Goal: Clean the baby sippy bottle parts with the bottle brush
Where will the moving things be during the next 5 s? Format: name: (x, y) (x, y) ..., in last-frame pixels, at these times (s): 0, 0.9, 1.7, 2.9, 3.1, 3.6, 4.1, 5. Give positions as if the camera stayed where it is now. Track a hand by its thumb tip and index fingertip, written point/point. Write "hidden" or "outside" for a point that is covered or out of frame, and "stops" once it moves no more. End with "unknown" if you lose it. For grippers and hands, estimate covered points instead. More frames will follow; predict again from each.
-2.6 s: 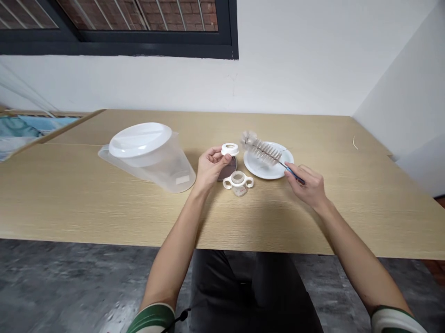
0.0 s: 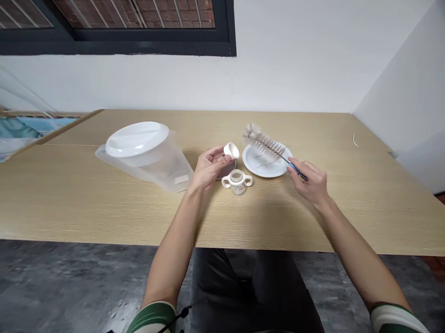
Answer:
bottle brush with blue handle: (273, 150) (269, 155) (272, 150) (278, 146) (292, 136) (316, 134) stops
white bottle screw ring: (232, 151) (229, 150) (212, 148) (216, 161) (217, 160) (217, 160) (216, 160) hidden
left hand: (233, 157)/(230, 147) (226, 151)/(229, 153) (220, 151)/(212, 141) (214, 157)/(214, 153) (214, 153)/(218, 151) (240, 148)/(243, 149) (257, 159)/(269, 158) (255, 158)/(263, 155)
right hand: (289, 171)/(286, 161) (287, 172)/(282, 163) (290, 170)/(287, 158) (294, 165)/(292, 156) (304, 158)/(303, 151) (319, 151)/(316, 152) (317, 151)/(313, 152) (316, 151)/(312, 152)

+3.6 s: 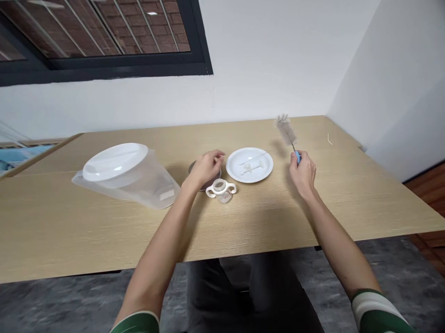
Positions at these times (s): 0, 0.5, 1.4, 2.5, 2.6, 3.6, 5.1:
bottle brush with blue handle: (289, 138) (288, 138) (286, 139) (248, 161) (251, 158) (251, 154) (248, 163)
clear silicone bottle nipple: (245, 167) (245, 166) (245, 163) (220, 161) (220, 160) (214, 159) (218, 162)
left hand: (222, 159)/(226, 159) (241, 166)/(253, 164) (240, 166)/(247, 162) (223, 165)/(217, 162) (222, 165)/(217, 162) (218, 163)/(213, 157) (220, 164)/(216, 162)
right hand: (294, 154)/(293, 154) (292, 154)/(290, 154) (291, 154)/(289, 155) (266, 174)/(263, 167) (267, 172)/(265, 165) stops

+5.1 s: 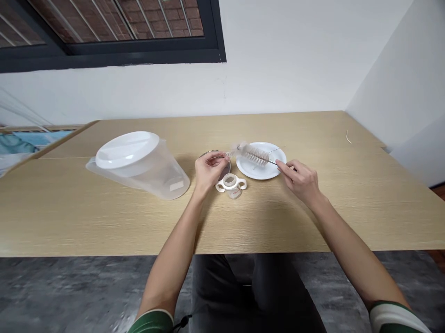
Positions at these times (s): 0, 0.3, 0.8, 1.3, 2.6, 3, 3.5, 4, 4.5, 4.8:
bottle brush with blue handle: (260, 158) (264, 154) (267, 154) (262, 153) (259, 157) (257, 156) (263, 152) (262, 149) (266, 148) (257, 156)
clear silicone bottle nipple: (229, 155) (229, 155) (230, 154) (230, 155) (228, 155) (228, 154) (221, 150) (226, 152) stops
left hand: (231, 158)/(226, 155) (231, 157)/(227, 156) (232, 159)/(226, 153) (230, 160)/(227, 153) (229, 159)/(224, 155) (228, 158)/(222, 155) (223, 154)/(219, 146) (227, 154)/(225, 154) stops

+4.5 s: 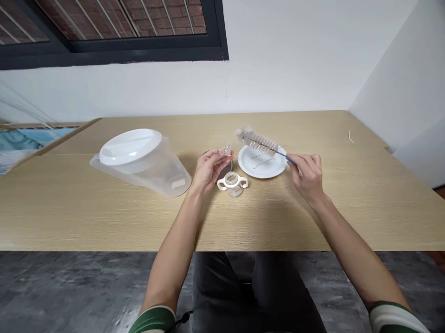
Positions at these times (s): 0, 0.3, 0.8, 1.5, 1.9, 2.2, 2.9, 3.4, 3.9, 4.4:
bottle brush with blue handle: (268, 147) (258, 154) (263, 150) (264, 153) (260, 155) (259, 152) (269, 144) (265, 148) (259, 152) (261, 152)

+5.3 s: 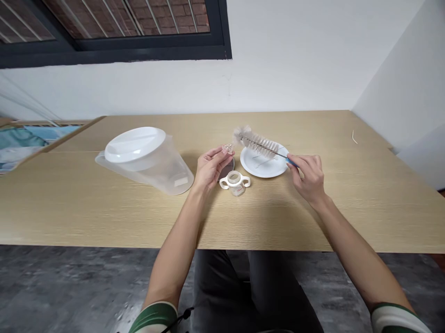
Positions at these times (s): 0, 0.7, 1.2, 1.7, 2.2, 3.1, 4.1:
bottle brush with blue handle: (267, 148) (261, 155) (259, 154) (259, 155) (264, 151) (262, 156) (267, 149)

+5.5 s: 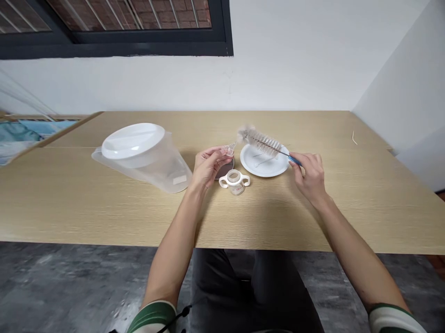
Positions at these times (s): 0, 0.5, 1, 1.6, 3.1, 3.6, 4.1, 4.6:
bottle brush with blue handle: (269, 146) (273, 146) (268, 148) (268, 149) (268, 152) (265, 154) (262, 153) (267, 153)
left hand: (227, 151)/(226, 151) (229, 152)/(225, 144) (235, 161)/(229, 146) stops

